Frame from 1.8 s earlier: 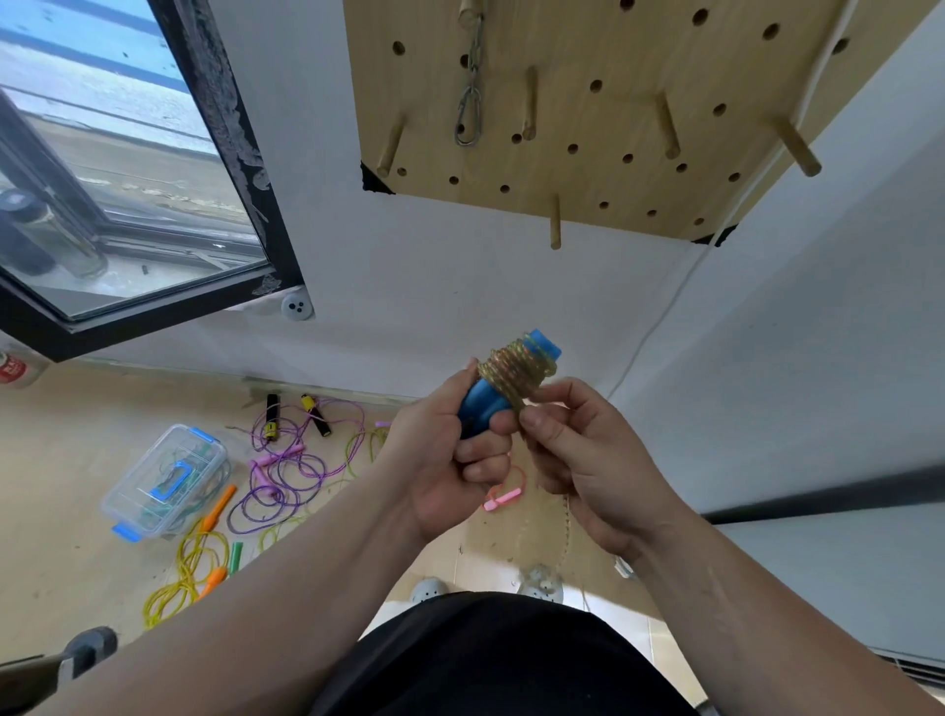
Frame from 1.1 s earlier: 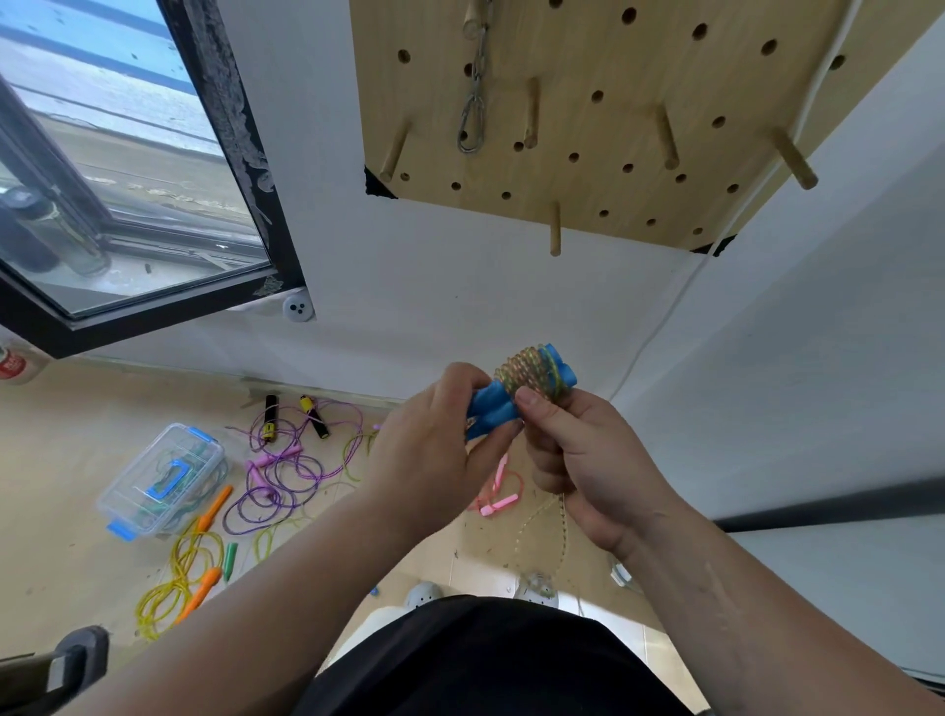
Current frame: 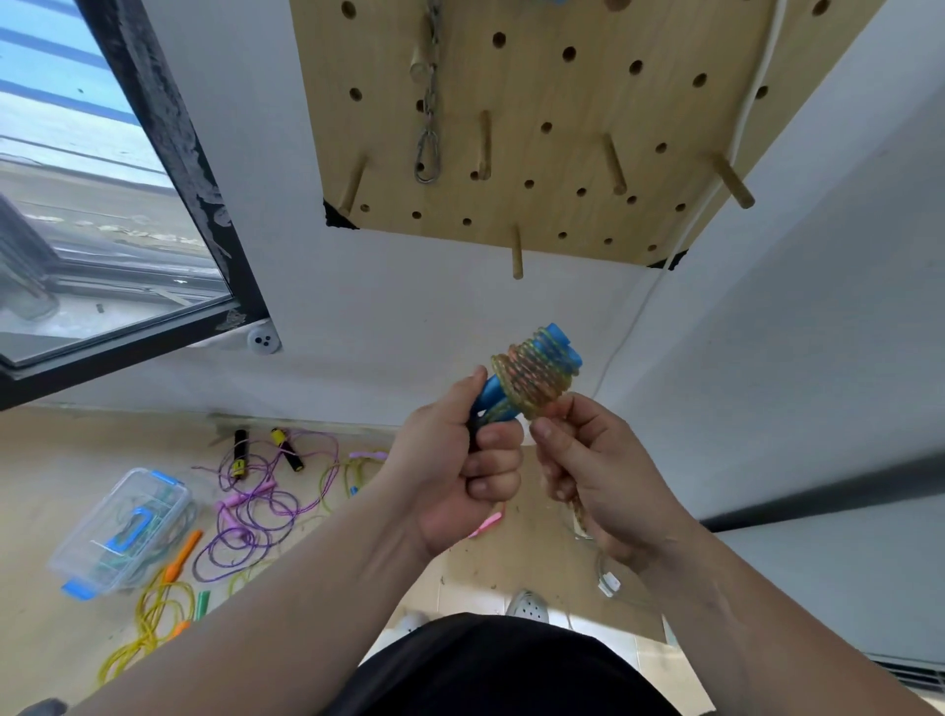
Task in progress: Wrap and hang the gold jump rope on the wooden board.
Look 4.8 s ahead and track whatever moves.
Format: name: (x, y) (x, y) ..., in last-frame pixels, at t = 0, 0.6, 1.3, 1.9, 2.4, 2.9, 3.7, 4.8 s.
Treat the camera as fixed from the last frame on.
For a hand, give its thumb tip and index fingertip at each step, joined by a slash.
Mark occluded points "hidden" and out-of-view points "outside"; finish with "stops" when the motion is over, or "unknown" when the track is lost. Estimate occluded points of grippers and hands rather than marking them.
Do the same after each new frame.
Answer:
gold jump rope with blue handles: (526, 378) (532, 500) (523, 465) (524, 456) (538, 403) (511, 413) (493, 424) (529, 430)
left hand: (488, 372)/(512, 395) (509, 453)/(498, 489) (507, 428)/(502, 457) (517, 425)/(521, 455) (516, 342)/(518, 387) (502, 389)/(521, 389) (491, 379)/(510, 384) (516, 420)/(537, 415)
right hand: (525, 424)/(527, 426) (515, 462)/(529, 476) (532, 448)/(526, 449) (535, 484)/(523, 440) (546, 414)/(541, 376) (528, 410)/(525, 390) (570, 394)/(553, 374) (548, 422)/(564, 436)

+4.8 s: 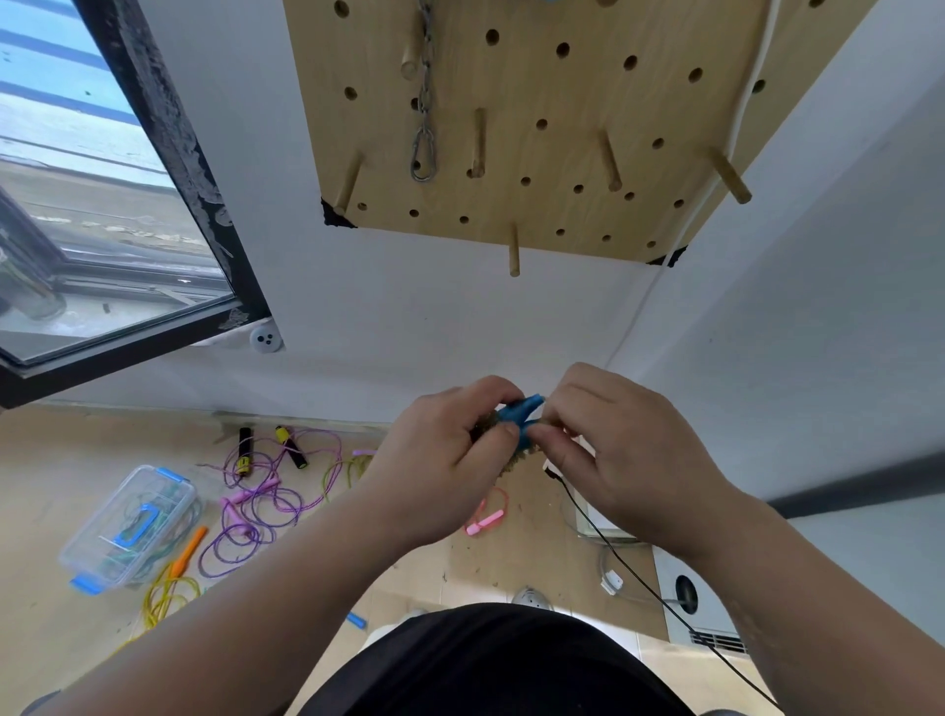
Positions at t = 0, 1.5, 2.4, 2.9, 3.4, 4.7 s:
gold jump rope with blue handles: (517, 427) (508, 460) (478, 455) (484, 415) (571, 272) (591, 27)
left hand: (505, 417)/(525, 412) (510, 462)/(511, 445) (475, 431)/(499, 407) (483, 364)/(501, 388) (570, 226)/(577, 236) outside
right hand: (535, 418)/(552, 433) (528, 428)/(533, 421) (498, 424)/(509, 417) (509, 377)/(511, 413) (595, 228)/(591, 248) outside/(620, 3)

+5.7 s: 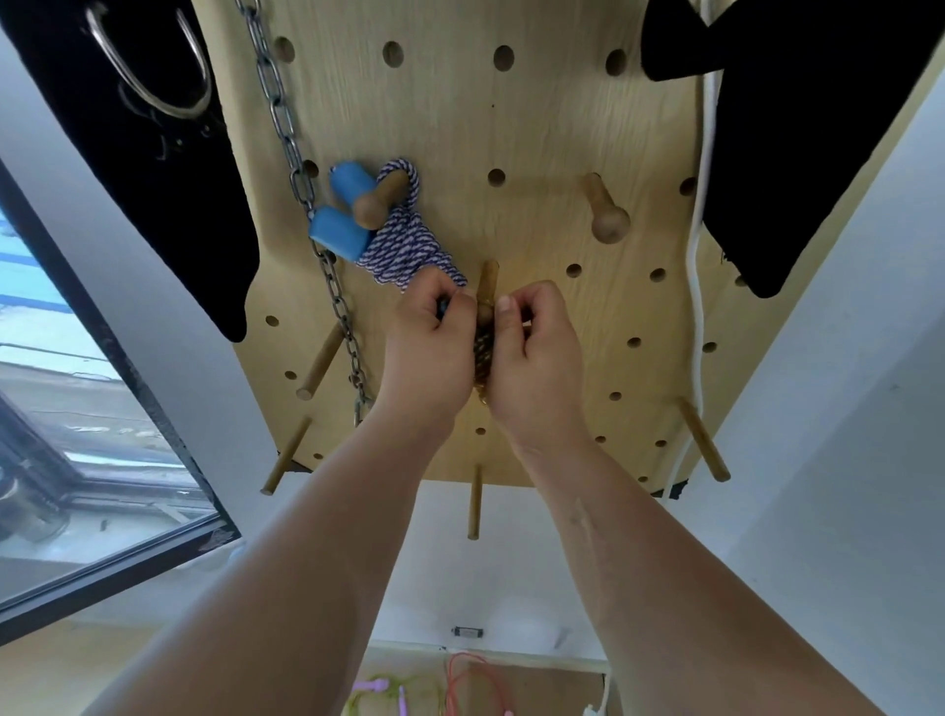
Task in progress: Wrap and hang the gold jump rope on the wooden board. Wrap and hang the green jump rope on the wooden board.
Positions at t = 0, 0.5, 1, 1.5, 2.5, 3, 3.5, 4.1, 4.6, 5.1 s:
left hand: (462, 297)/(466, 314) (450, 298)/(470, 315) (473, 324)/(452, 298) (472, 303)/(454, 302) (261, 684)/(245, 696) outside outside outside outside outside
right hand: (500, 294)/(498, 315) (512, 292)/(504, 307) (505, 319)/(501, 320) (506, 268)/(504, 289) (351, 644)/(361, 644) outside outside outside outside outside

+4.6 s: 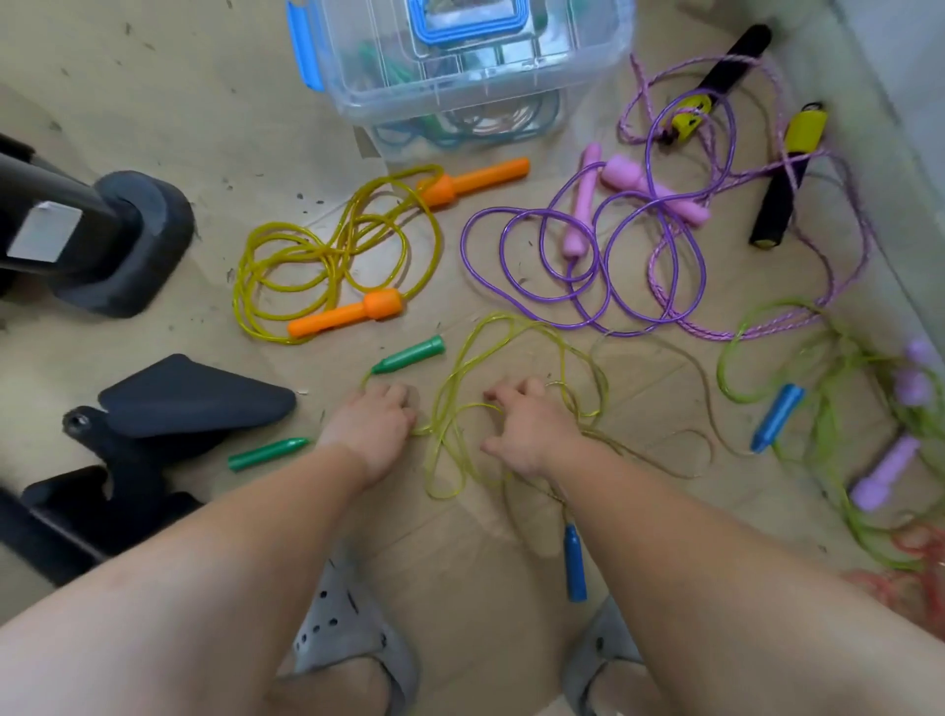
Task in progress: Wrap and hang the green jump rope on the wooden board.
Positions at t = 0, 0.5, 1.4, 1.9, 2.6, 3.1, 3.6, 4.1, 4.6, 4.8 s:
green jump rope with green handles: (452, 404) (463, 453) hidden hidden hidden hidden hidden hidden hidden hidden
left hand: (400, 415)/(405, 412) (458, 530)/(445, 530) unknown
right hand: (479, 444)/(489, 395) (499, 499)/(497, 477) unknown

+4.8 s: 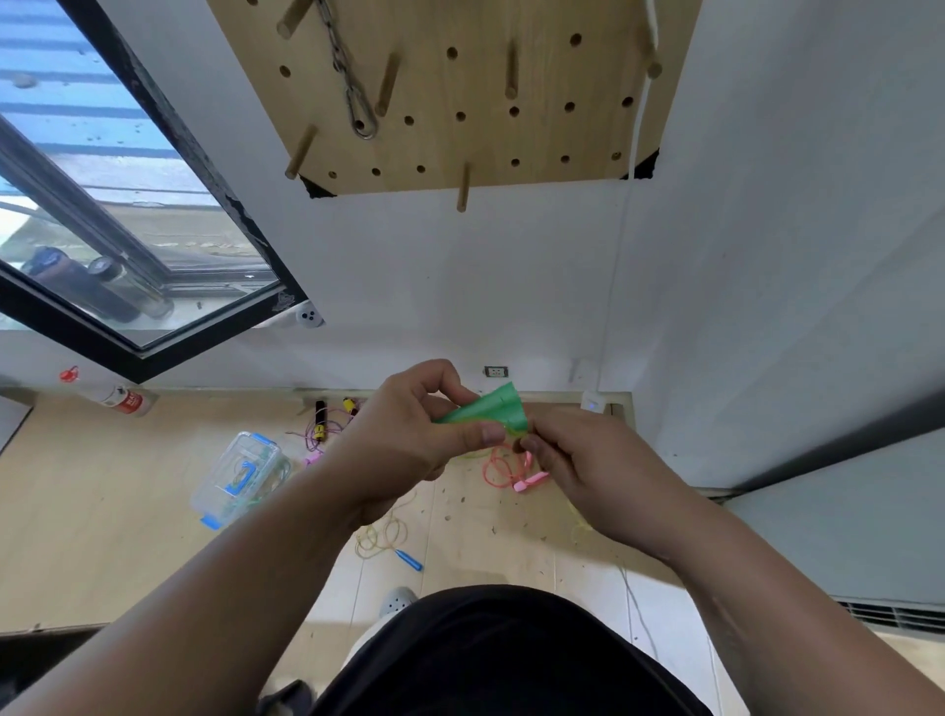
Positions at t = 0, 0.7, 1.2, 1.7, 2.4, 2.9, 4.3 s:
green jump rope with green handles: (489, 410) (468, 427) (490, 435) (488, 483) (496, 402) (493, 468) (453, 370)
left hand: (506, 436)/(465, 413) (491, 456)/(446, 427) (504, 479)/(465, 432) (499, 521)/(471, 479) (507, 429)/(463, 419) (509, 496)/(482, 456) (468, 378)/(429, 388)
right hand: (526, 434)/(521, 454) (513, 402)/(536, 444) (548, 398)/(551, 404) (508, 399)/(515, 404) (528, 432)/(525, 460) (492, 421)/(514, 431) (529, 425)/(514, 425)

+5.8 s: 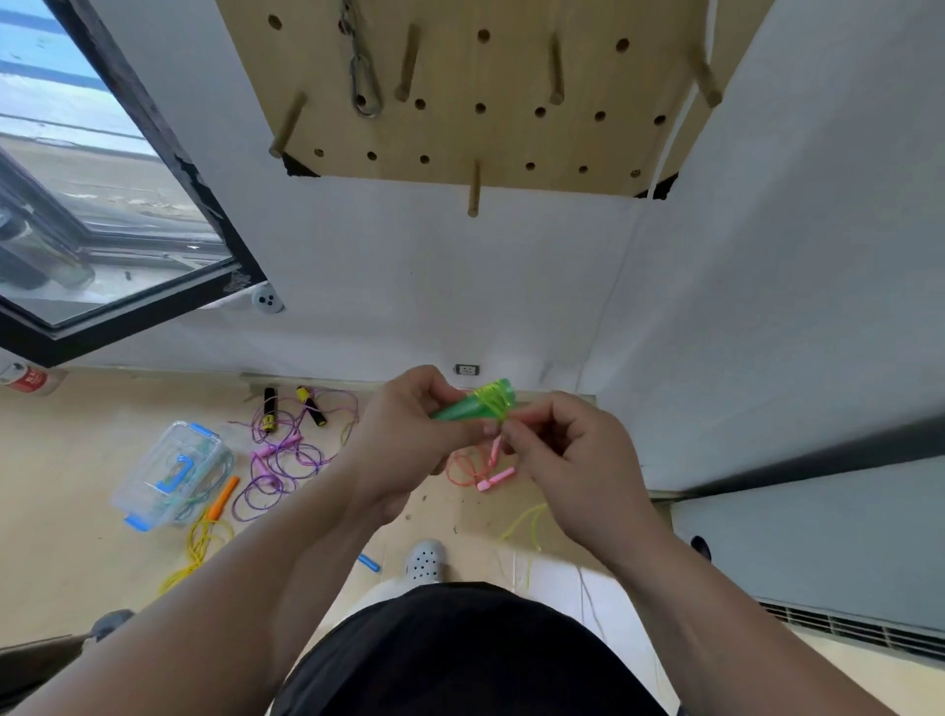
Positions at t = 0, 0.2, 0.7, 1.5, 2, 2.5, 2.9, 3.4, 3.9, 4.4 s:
green jump rope with green handles: (480, 403) (458, 369) (405, 322) (413, 292) (410, 282) (412, 265) (402, 266) (346, 290) (344, 271) (353, 252)
left hand: (491, 431)/(457, 411) (462, 396)/(432, 377) (406, 319)/(385, 334) (406, 303)/(391, 319) (392, 259)/(421, 288) (414, 285)/(390, 272) (378, 275)/(378, 300) (334, 282)/(353, 314) (330, 287)/(330, 287) (323, 259)/(341, 283)
right hand: (513, 428)/(508, 437) (489, 387)/(489, 391) (429, 348)/(439, 339) (433, 301)/(408, 291) (433, 278)/(421, 273) (436, 254)/(421, 270) (419, 264)/(409, 239) (336, 260)/(355, 278) (374, 272)/(387, 234) (391, 309)/(382, 319)

